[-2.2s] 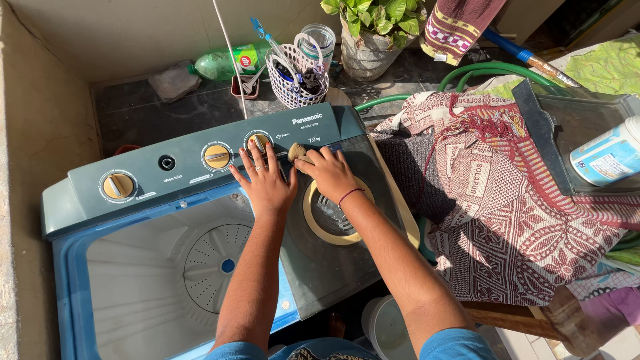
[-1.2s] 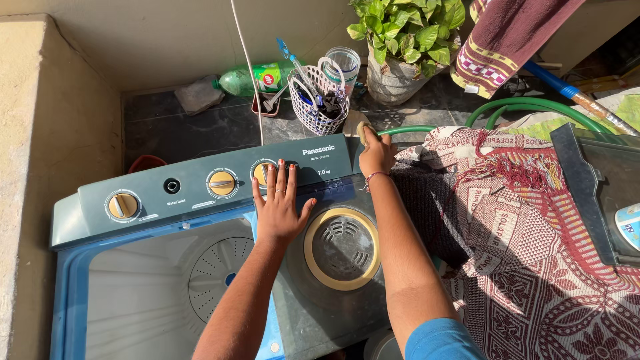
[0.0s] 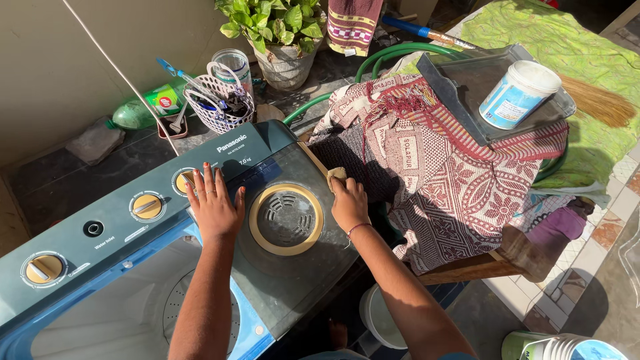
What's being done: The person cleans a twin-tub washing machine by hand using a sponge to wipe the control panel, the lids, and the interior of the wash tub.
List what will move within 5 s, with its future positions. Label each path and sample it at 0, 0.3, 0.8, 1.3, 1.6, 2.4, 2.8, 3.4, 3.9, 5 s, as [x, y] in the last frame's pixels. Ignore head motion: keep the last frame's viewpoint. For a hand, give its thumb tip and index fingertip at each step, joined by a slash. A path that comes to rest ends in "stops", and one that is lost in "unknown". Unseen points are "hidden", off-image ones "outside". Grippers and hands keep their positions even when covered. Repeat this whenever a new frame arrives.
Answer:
tan sponge: [336, 177] [338, 184] [290, 159] [236, 188] [218, 211] [213, 211] [214, 208] [223, 201] [227, 198] [135, 256]
left hand: [242, 187]/[213, 169] [242, 188]/[214, 169] [239, 190]/[215, 170] [209, 207]/[183, 189] [211, 229]/[189, 212] [212, 229]/[189, 214] [128, 296]/[97, 278] [81, 335]/[46, 309] [83, 328]/[46, 303] [38, 320]/[26, 288]
right hand: [337, 196]/[331, 179] [335, 204]/[334, 187] [287, 178]/[281, 171] [242, 210]/[236, 205] [226, 233]/[222, 231] [223, 230]/[213, 225] [223, 233]/[216, 223] [227, 227]/[223, 215] [230, 224]/[224, 208] [140, 268]/[130, 247]

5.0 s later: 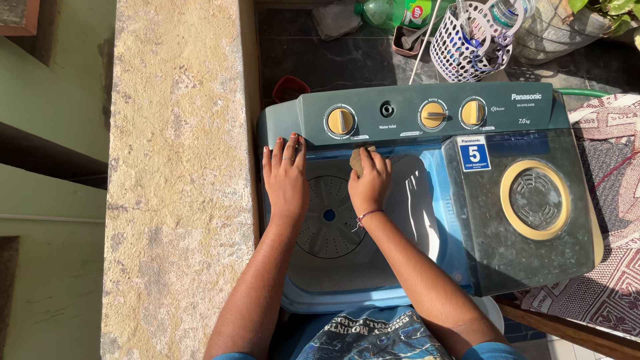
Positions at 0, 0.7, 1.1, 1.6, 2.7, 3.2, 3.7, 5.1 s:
tan sponge: [361, 159] [350, 154] [393, 148] [438, 155] [393, 127] [386, 94] [353, 130] [360, 140]
left hand: [290, 168]/[296, 138] [297, 160]/[302, 145] [328, 188]/[340, 165] [322, 193]/[333, 166] [301, 166]/[307, 132] [302, 155]/[311, 135] [303, 154]/[311, 134] [307, 158]/[268, 112]
right hand: [356, 171]/[363, 150] [365, 167]/[348, 155] [402, 168]/[393, 148] [425, 172]/[430, 165] [388, 135]/[399, 106] [384, 116]/[389, 89] [360, 156]/[353, 132] [360, 154]/[362, 129]

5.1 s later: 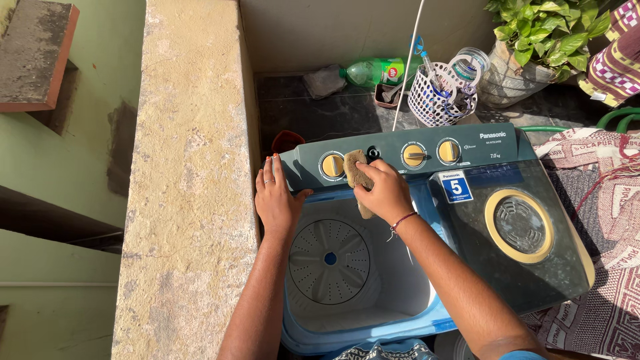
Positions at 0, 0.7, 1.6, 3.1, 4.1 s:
tan sponge: [357, 175] [289, 163] [387, 175] [415, 133] [428, 130]
left hand: [310, 194]/[274, 155] [292, 184]/[271, 152] [311, 195]/[279, 152] [359, 175]/[356, 151] [362, 165]/[358, 158]
right hand: [357, 187]/[357, 165] [301, 182]/[292, 175] [398, 194]/[394, 180] [418, 149]/[411, 136] [437, 143]/[425, 134]

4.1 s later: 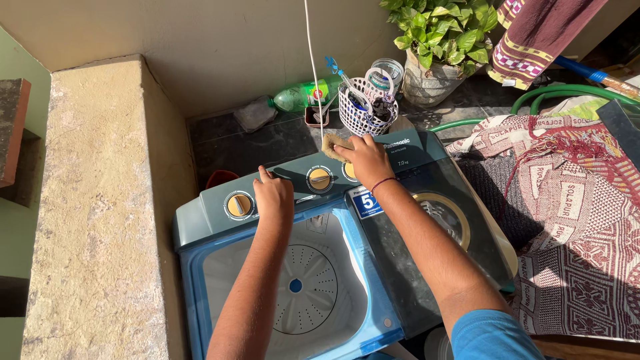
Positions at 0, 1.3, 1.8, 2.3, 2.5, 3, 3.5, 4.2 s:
tan sponge: [335, 147] [382, 177] [341, 202] [382, 204] [356, 231] [391, 241] [386, 187] [442, 167]
left hand: [281, 195]/[277, 189] [281, 195]/[274, 185] [275, 207]/[268, 190] [277, 207]/[267, 185] [270, 202]/[266, 193] [269, 203]/[266, 204] [269, 204]/[266, 207] [266, 206]/[263, 193]
right hand: [346, 158]/[334, 152] [384, 184]/[386, 164] [342, 226]/[337, 206] [378, 215]/[380, 193] [363, 248]/[357, 223] [388, 263]/[390, 238] [389, 202]/[388, 184] [448, 178]/[450, 164]

